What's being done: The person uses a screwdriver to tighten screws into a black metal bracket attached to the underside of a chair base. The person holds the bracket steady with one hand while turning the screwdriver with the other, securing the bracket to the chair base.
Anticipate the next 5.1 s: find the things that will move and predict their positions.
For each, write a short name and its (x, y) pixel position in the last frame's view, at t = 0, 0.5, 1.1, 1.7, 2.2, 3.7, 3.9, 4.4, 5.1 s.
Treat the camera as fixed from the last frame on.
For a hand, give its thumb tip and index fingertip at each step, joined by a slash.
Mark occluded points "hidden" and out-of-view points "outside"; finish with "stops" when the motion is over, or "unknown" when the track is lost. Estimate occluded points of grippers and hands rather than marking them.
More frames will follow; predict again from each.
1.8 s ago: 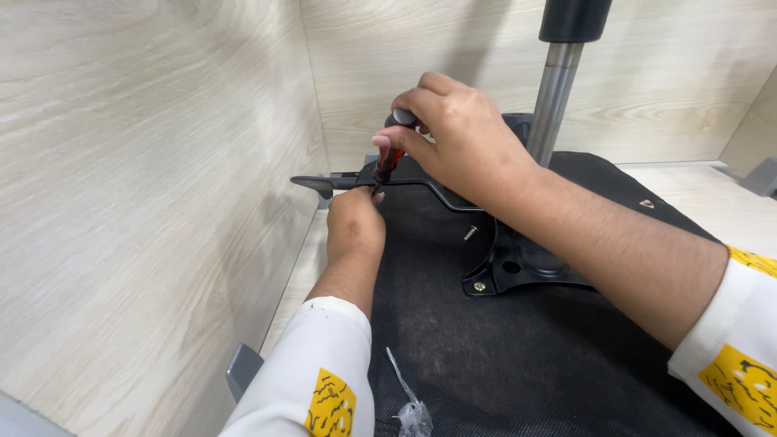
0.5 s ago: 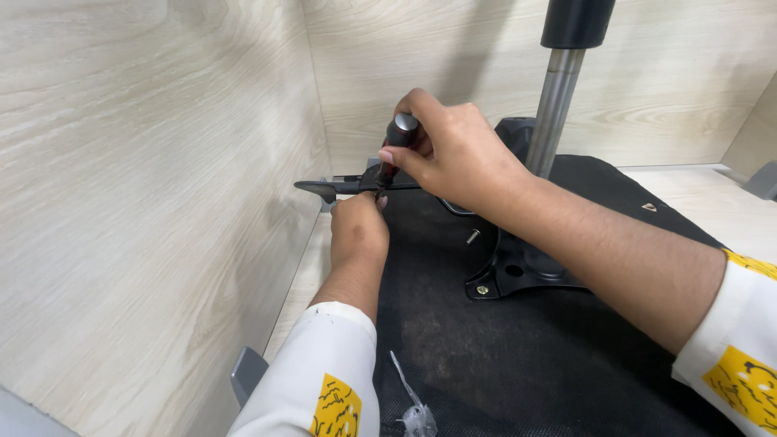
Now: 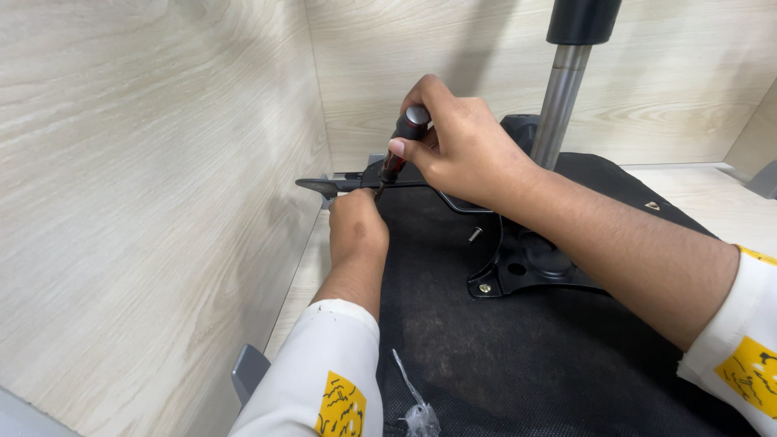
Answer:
red and black screwdriver: (395, 160) (396, 164) (398, 161) (393, 159) (396, 163) (410, 141) (410, 145) (406, 163) (398, 165)
left hand: (363, 212)/(369, 200) (366, 211)/(365, 216) (370, 215)/(373, 217) (365, 216)/(373, 213) (387, 190)/(383, 161) (405, 161)/(402, 144) (416, 159)/(406, 138) (425, 169)/(413, 156) (412, 168)/(405, 155)
right hand: (394, 143)/(410, 113) (395, 143)/(411, 114) (401, 134)/(409, 112) (392, 139)/(392, 94) (403, 144)/(409, 127) (394, 162)/(404, 129) (414, 156)/(412, 138) (414, 161)/(419, 149) (403, 163)/(407, 149)

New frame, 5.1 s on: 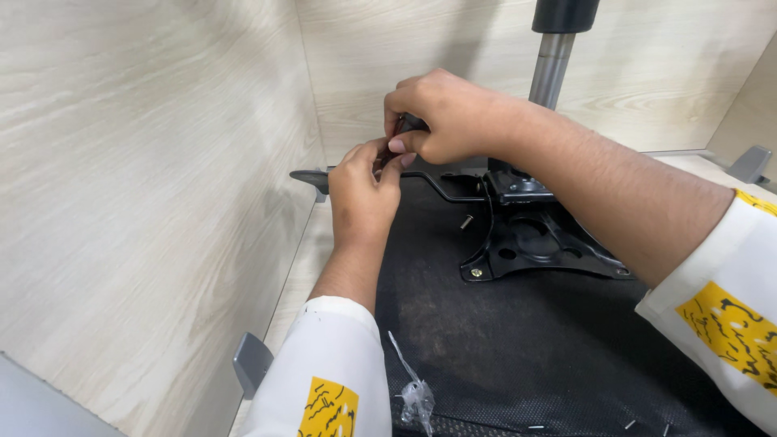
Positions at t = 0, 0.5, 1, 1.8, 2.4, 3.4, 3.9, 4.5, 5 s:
red and black screwdriver: (388, 152) (391, 155) (397, 157) (388, 150) (385, 149) (384, 147) (385, 132) (381, 159) (390, 160)
left hand: (402, 155)/(395, 142) (406, 158)/(399, 146) (423, 164)/(401, 149) (396, 167)/(384, 150) (357, 170)/(369, 153) (372, 146)/(368, 145) (379, 159)/(374, 141) (364, 165)/(369, 157) (358, 180)/(362, 172)
right hand: (394, 149)/(397, 136) (399, 146)/(409, 137) (389, 136)/(415, 135) (393, 148)/(390, 136) (390, 144)/(390, 132) (371, 134)/(383, 135) (383, 160)/(392, 136) (385, 160)/(390, 144) (391, 153)/(403, 140)

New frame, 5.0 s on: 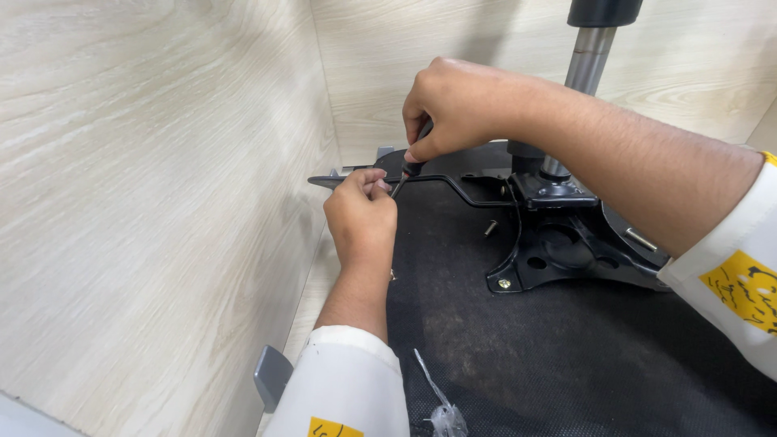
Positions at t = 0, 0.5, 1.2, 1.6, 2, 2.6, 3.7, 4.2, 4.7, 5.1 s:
red and black screwdriver: (412, 165) (408, 173) (415, 175) (413, 176) (404, 158) (397, 114) (392, 106) (398, 117) (403, 127) (408, 136)
brass screw: hidden hidden (393, 215) (388, 215) (362, 156) stops
left hand: (378, 186)/(382, 177) (377, 211)/(382, 204) (390, 231)/(387, 213) (389, 235)/(384, 215) (376, 232)/(367, 201) (353, 224)/(352, 174) (367, 181)/(353, 188) outside outside (349, 201)/(344, 212)
right hand: (413, 158)/(425, 144) (409, 165)/(422, 150) (416, 167)/(426, 147) (421, 168)/(425, 153) (404, 158)/(410, 147) (413, 127)/(406, 109) (408, 116)/(406, 106) (424, 138)/(419, 128) (420, 147)/(418, 147) (433, 142)/(428, 132)

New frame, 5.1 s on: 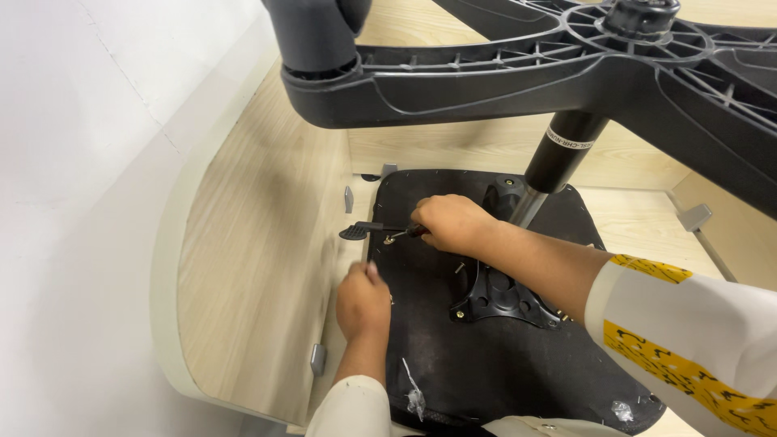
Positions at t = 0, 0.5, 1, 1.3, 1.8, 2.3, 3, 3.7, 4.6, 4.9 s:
red and black screwdriver: (414, 231) (409, 224) (411, 231) (433, 207) (414, 204) (399, 200) (394, 210) stops
left hand: (376, 269)/(372, 272) (389, 302)/(370, 271) (378, 284)/(373, 269) (379, 257)/(376, 212) (378, 261)/(380, 224) (370, 252)/(371, 218) (368, 255)/(370, 228) (368, 259)/(370, 224) (374, 263)/(371, 220) (375, 263)/(370, 221)
right hand: (428, 239)/(426, 229) (417, 232)/(421, 222) (413, 235)/(425, 223) (444, 212)/(452, 198) (426, 212)/(416, 192) (409, 205)/(400, 193) (398, 212)/(399, 197) (395, 210)/(403, 199) (405, 213)/(403, 206) (403, 210)/(401, 202)

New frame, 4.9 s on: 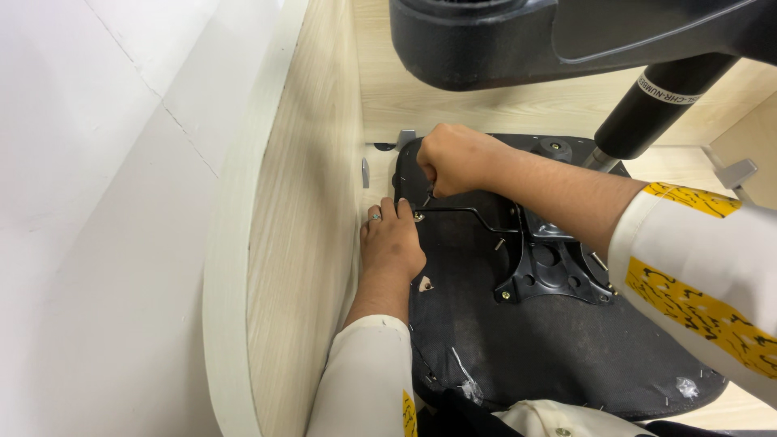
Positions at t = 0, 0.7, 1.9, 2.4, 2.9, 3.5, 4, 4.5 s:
red and black screwdriver: (432, 192) (432, 196) (442, 188) (445, 189) (428, 196) (457, 203) (478, 208) (544, 233)
left hand: (406, 248)/(399, 201) (405, 249)/(399, 202) (405, 248)/(399, 201) (411, 248)/(401, 201) (410, 251)/(399, 202) (409, 255)/(400, 203) (416, 246)/(406, 203) (491, 268)/(502, 248)
right hand: (441, 190)/(439, 181) (442, 192)/(442, 183) (459, 196)/(448, 182) (460, 190)/(451, 181) (442, 184)/(433, 185) (437, 203)/(438, 189) (483, 210)/(496, 210) (545, 249)/(542, 255)

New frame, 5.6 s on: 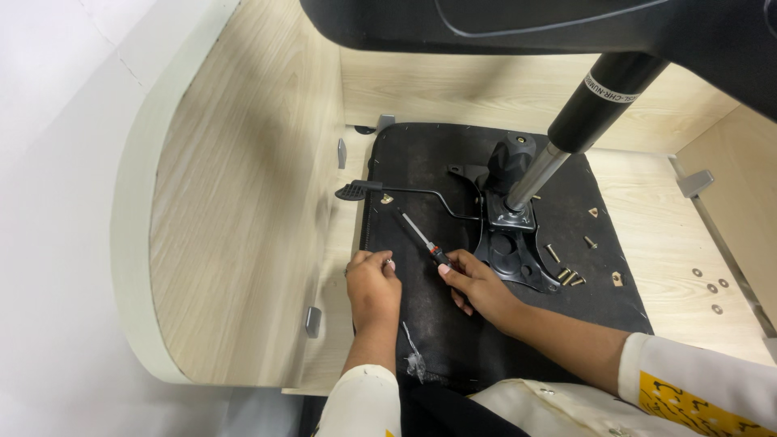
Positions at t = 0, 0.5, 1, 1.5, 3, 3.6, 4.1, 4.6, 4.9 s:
left hand: (390, 263)/(391, 256) (387, 264)/(389, 257) (392, 268)/(383, 269) (385, 264)/(384, 267) (388, 270)/(395, 256) (392, 266)/(390, 252) (390, 265)/(393, 254) (386, 267)/(390, 258) (392, 265)/(385, 253)
right hand: (441, 267)/(439, 270) (434, 277)/(439, 272) stops

